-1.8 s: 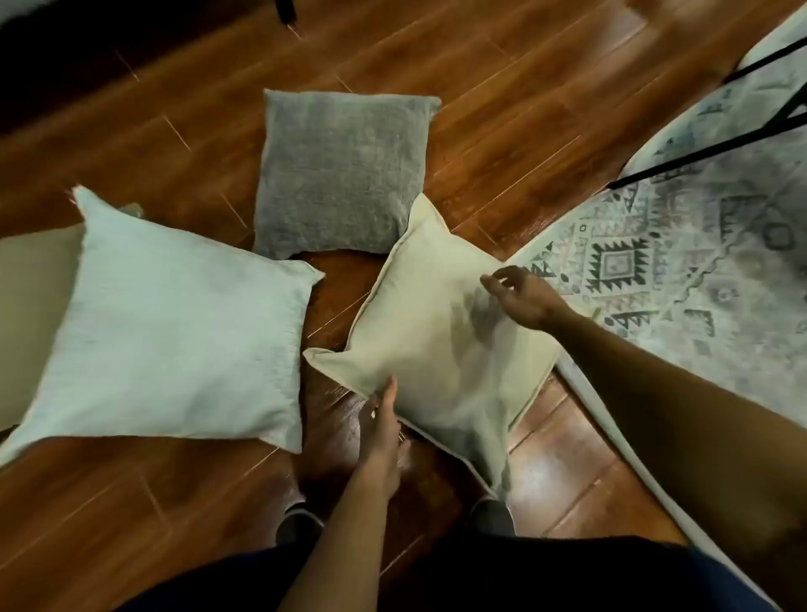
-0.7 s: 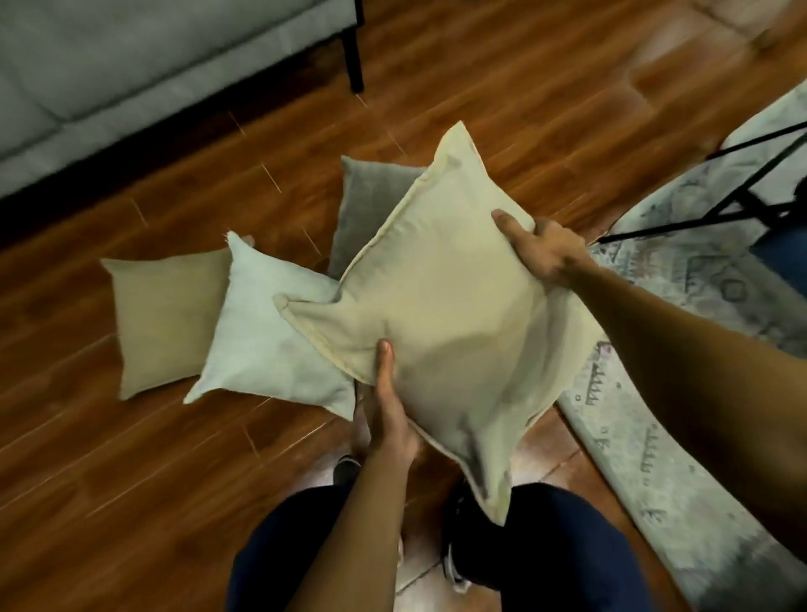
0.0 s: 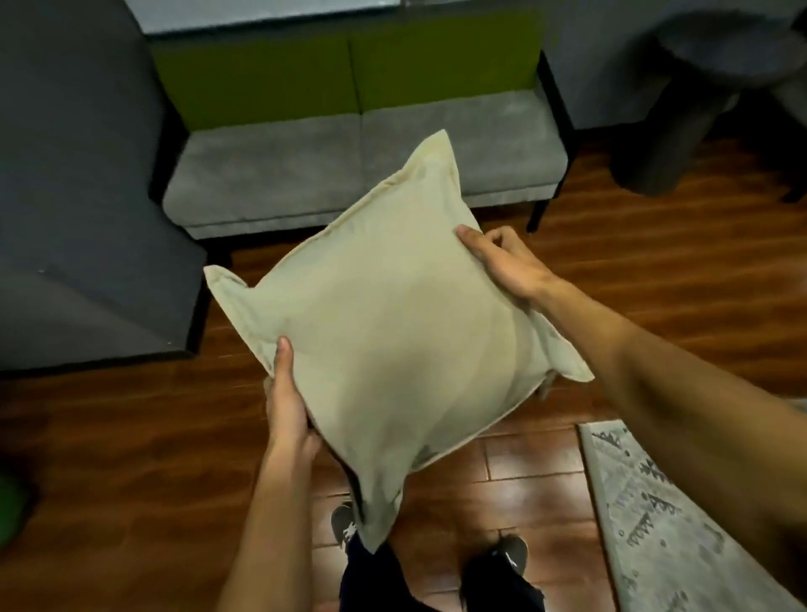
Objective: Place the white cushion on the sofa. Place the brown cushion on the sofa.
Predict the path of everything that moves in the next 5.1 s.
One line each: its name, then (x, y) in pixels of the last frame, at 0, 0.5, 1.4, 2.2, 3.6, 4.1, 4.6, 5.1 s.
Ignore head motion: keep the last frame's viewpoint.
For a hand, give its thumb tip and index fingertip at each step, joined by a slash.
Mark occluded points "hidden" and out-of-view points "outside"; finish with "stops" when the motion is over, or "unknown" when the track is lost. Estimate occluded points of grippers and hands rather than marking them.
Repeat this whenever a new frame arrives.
cream flanged cushion: (397, 328) (232, 327) (132, 185) (181, 137) (229, 151) (221, 155) stops
left hand: (295, 339)/(307, 343) (50, 324)/(101, 322) outside/(5, 174) (77, 76)/(92, 99) (165, 100)/(164, 115) (159, 143)/(168, 146) (221, 171)/(238, 174) (312, 234)/(312, 240)
right hand: (460, 223)/(475, 247) (240, 213)/(285, 238) (115, 79)/(150, 111) (164, 60)/(183, 88) (212, 111)/(233, 117) (188, 132)/(204, 141) (254, 193)/(265, 204) (349, 254)/(357, 267)

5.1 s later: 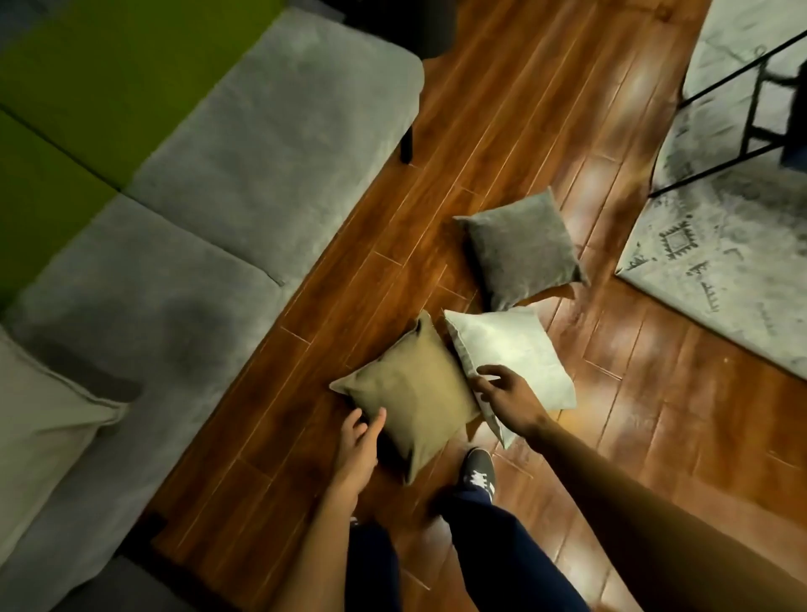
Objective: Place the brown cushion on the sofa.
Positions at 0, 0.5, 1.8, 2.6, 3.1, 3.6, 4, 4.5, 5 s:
brown woven cushion: (410, 394) (410, 394) (387, 373) (179, 321) (75, 300) (105, 316) (114, 298) stops
left hand: (383, 408)/(361, 408) (379, 387)/(357, 387) (302, 382)/(284, 394) outside outside outside outside (272, 263)/(276, 241) (699, 394)/(657, 348)
right hand: (469, 376)/(474, 374) (426, 359)/(439, 352) (423, 292)/(439, 298) (112, 262)/(179, 213) outside/(67, 210) (49, 254)/(102, 235) (95, 221)/(130, 217) (386, 258)/(384, 263) outside

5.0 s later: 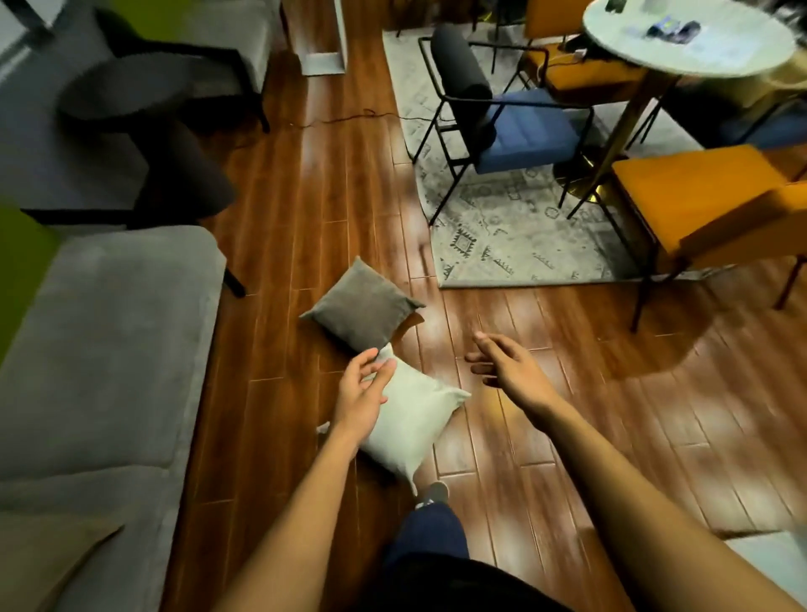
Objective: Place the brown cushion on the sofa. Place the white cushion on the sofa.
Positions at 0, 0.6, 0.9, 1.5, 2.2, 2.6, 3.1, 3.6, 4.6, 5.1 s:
white cushion: (403, 416) (403, 416) (403, 416) (403, 416) (401, 406) (374, 372) (364, 386) (249, 400) (20, 453) (37, 442)
left hand: (391, 362)/(376, 349) (394, 323)/(379, 328) (384, 346)/(371, 362) (389, 400)/(379, 419) (360, 423)/(361, 444) (333, 407)/(337, 430) (314, 478)/(329, 501) (151, 505)/(192, 529) outside outside
right hand: (477, 335)/(469, 341) (459, 269)/(455, 277) (432, 271)/(432, 282) (410, 353)/(417, 353) (389, 358)/(397, 371) (358, 304)/(372, 322) (308, 290)/(331, 307) (176, 303)/(217, 327) outside outside

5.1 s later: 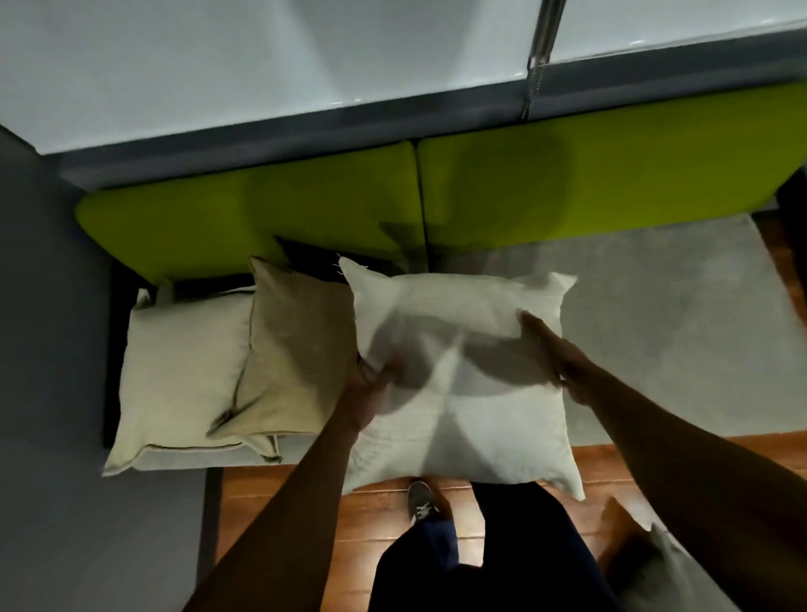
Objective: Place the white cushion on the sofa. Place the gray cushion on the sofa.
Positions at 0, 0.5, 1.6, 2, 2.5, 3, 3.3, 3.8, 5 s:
white cushion: (460, 379) (470, 355) (451, 355) stops
gray cushion: (668, 578) (668, 578) (668, 578) (668, 578) (668, 578) (668, 578) (668, 578) (668, 578) outside
left hand: (402, 365)/(389, 352) (435, 328)/(410, 322) (462, 484)/(456, 477) outside outside outside outside (707, 579)/(659, 541) outside
right hand: (525, 309)/(522, 340) (515, 292)/(522, 317) (582, 520)/(566, 514) outside outside outside outside outside outside

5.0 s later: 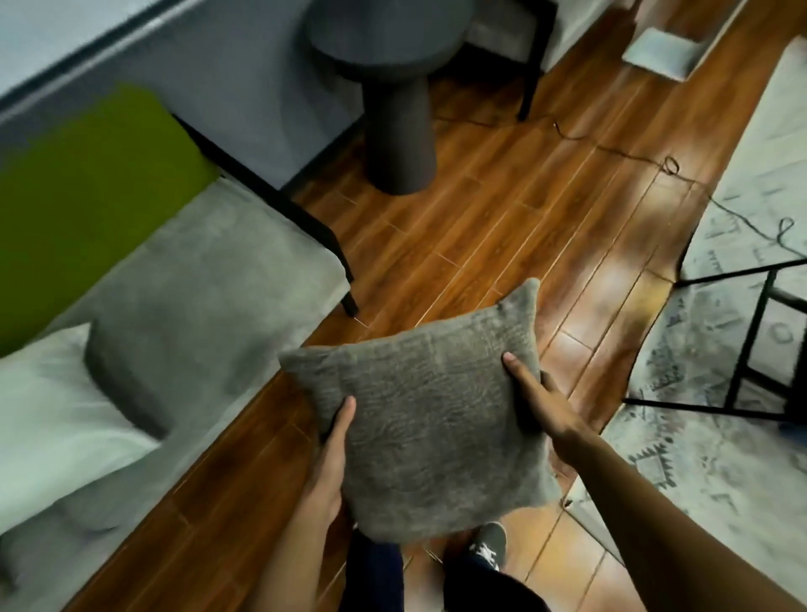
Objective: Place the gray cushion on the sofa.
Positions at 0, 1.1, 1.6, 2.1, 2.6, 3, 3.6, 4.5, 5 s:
gray cushion: (435, 423) (130, 303) (104, 229) (150, 251) (199, 289) (208, 291) (220, 276) (216, 243) (203, 222)
left hand: (359, 401)/(363, 401) outside outside outside (35, 248)/(32, 282) (64, 265)/(43, 217) (70, 203)/(59, 179) (79, 178)/(55, 139) (14, 174)/outside
right hand: (511, 353)/(516, 359) (65, 153)/(167, 187) (10, 35)/(98, 100) (41, 81)/(116, 124) (107, 171)/(171, 163) (137, 210)/(103, 185) (124, 175)/(107, 157) (112, 133)/(89, 106) outside

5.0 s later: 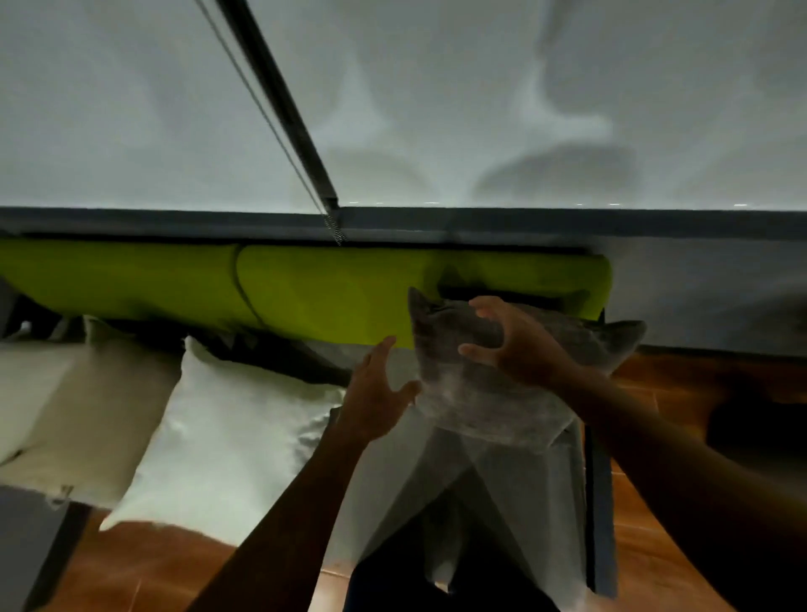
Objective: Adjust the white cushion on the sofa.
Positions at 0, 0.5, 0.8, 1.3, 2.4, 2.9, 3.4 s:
white cushion: (227, 448) (227, 448) (227, 448) (234, 458) (263, 475) (274, 474) (279, 402)
left hand: (421, 384)/(389, 337) (260, 488)/(232, 469) (176, 474)/(154, 457) (169, 448)/(160, 409) (188, 560)/(157, 538) (162, 541)/(151, 568) (162, 395)/(165, 399)
right hand: (460, 353)/(471, 305) (315, 394)/(320, 373) (266, 410)/(279, 402) (199, 405)/(237, 378) (256, 400)/(282, 404) (305, 400)/(324, 396) (340, 359)/(344, 370)

